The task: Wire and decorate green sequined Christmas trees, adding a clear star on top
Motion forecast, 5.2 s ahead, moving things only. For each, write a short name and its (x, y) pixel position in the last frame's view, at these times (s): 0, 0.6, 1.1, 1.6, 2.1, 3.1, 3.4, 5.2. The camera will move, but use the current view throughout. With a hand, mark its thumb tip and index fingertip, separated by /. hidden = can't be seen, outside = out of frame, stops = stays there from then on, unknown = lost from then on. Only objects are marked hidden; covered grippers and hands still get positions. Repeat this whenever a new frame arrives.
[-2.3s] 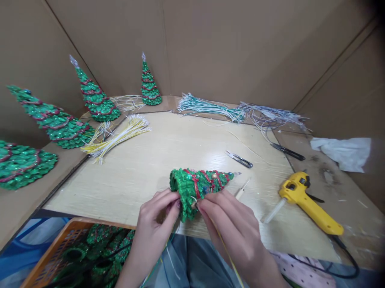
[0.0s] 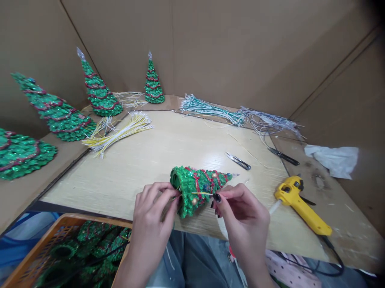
green sequined Christmas tree: (195, 186) (205, 190) (216, 192) (216, 192) (214, 194) (214, 192) (214, 193) (220, 195)
yellow hot glue gun: (298, 202) (298, 202) (298, 202) (298, 202) (298, 202) (298, 202) (298, 202) (274, 262)
yellow and white wire with small ornament: (203, 194) (217, 193) (234, 194) (234, 194) (232, 195) (232, 192) hidden hidden
left hand: (174, 196)/(180, 198) (200, 204)/(205, 214) (213, 209)/(218, 209) (213, 203)/(219, 209) (213, 203)/(218, 211) (214, 203)/(219, 208) (215, 206)/(220, 212) (223, 211)/(228, 222)
right hand: (216, 194)/(219, 202) (223, 185)/(223, 191) (241, 193)/(239, 200) (235, 194)/(236, 206) (238, 195)/(233, 198) (238, 196)/(236, 202) (238, 197)/(238, 206) (271, 272)/(256, 246)

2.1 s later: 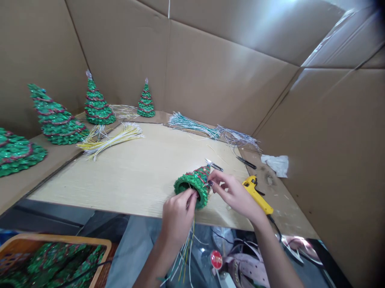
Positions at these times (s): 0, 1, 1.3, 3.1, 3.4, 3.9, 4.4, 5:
yellow hot glue gun: (256, 194) (256, 194) (256, 194) (237, 235) (237, 233) (235, 231) stops
left hand: (194, 193)/(197, 200) (195, 193)/(198, 197) (195, 195)/(199, 200) (200, 196)/(204, 206) stops
right hand: (210, 182)/(208, 186) (211, 185)/(210, 189) (211, 186)/(211, 191) (237, 246)/(225, 226) (235, 241)/(227, 220) (236, 235)/(224, 220) (236, 231)/(224, 227) (236, 233)/(224, 229)

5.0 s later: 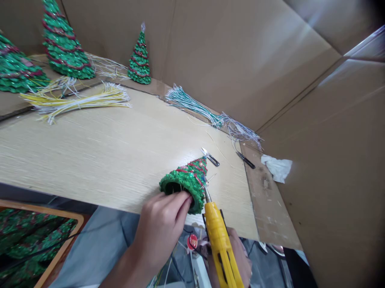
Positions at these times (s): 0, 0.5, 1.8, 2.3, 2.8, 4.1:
yellow hot glue gun: (220, 242) (220, 241) hidden (249, 203) (247, 199) (247, 199)

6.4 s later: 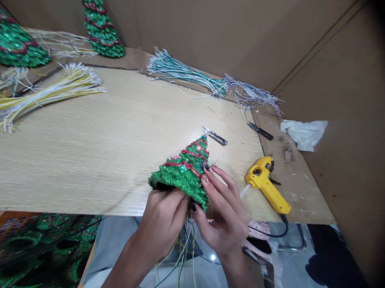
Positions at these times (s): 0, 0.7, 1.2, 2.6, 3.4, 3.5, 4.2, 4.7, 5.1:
left hand: (183, 190)/(188, 211) (184, 192)/(184, 217) (184, 191)/(185, 215) (180, 192)/(181, 214) (178, 192)/(181, 215) (178, 192)/(181, 215) (177, 193)/(180, 215) (177, 191)/(183, 211) (176, 191)/(178, 215)

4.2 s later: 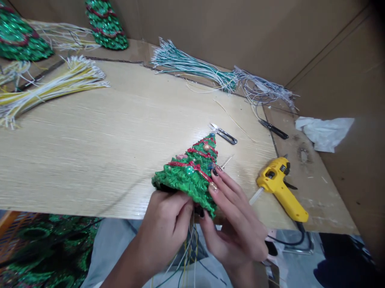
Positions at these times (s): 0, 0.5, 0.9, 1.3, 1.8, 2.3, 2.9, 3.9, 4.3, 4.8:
green sequined Christmas tree: (190, 172) (188, 170) (189, 171) (188, 171) (188, 171) (187, 171) (187, 170) (187, 170) (189, 169) (206, 178)
left hand: (184, 197)/(187, 222) (184, 195)/(191, 217) (182, 196)/(185, 222) (180, 195)/(188, 215) (177, 198)/(180, 220) (180, 194)/(186, 216) (180, 194)/(186, 217) (182, 196)/(184, 219) (187, 190)/(185, 211) (188, 214)/(203, 193)
right hand: (208, 207)/(207, 189) (207, 207)/(206, 186) (207, 207)/(205, 185) (207, 206)/(206, 183) (208, 206)/(206, 186) (206, 206)/(204, 185) (207, 206)/(206, 184) (204, 205)/(204, 188) (201, 206)/(205, 186) (220, 214)/(235, 190)

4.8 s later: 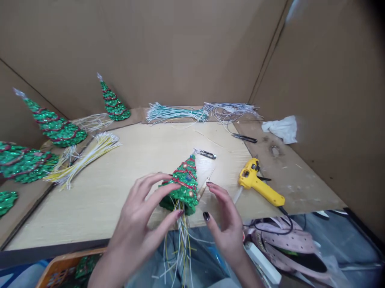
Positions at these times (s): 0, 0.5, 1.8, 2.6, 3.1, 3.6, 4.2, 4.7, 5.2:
green sequined Christmas tree: (182, 185) (186, 186) (185, 190) (184, 189) stops
left hand: (177, 209)/(180, 193) (188, 201)/(189, 196) (193, 198)/(190, 194) stops
right hand: (206, 212)/(210, 190) (206, 211)/(205, 194) (179, 227)/(183, 199) (178, 217)/(170, 225) (176, 220)/(167, 228) (171, 240)/(161, 248) (172, 233)/(163, 240) (174, 233)/(165, 239) (173, 231)/(166, 240)

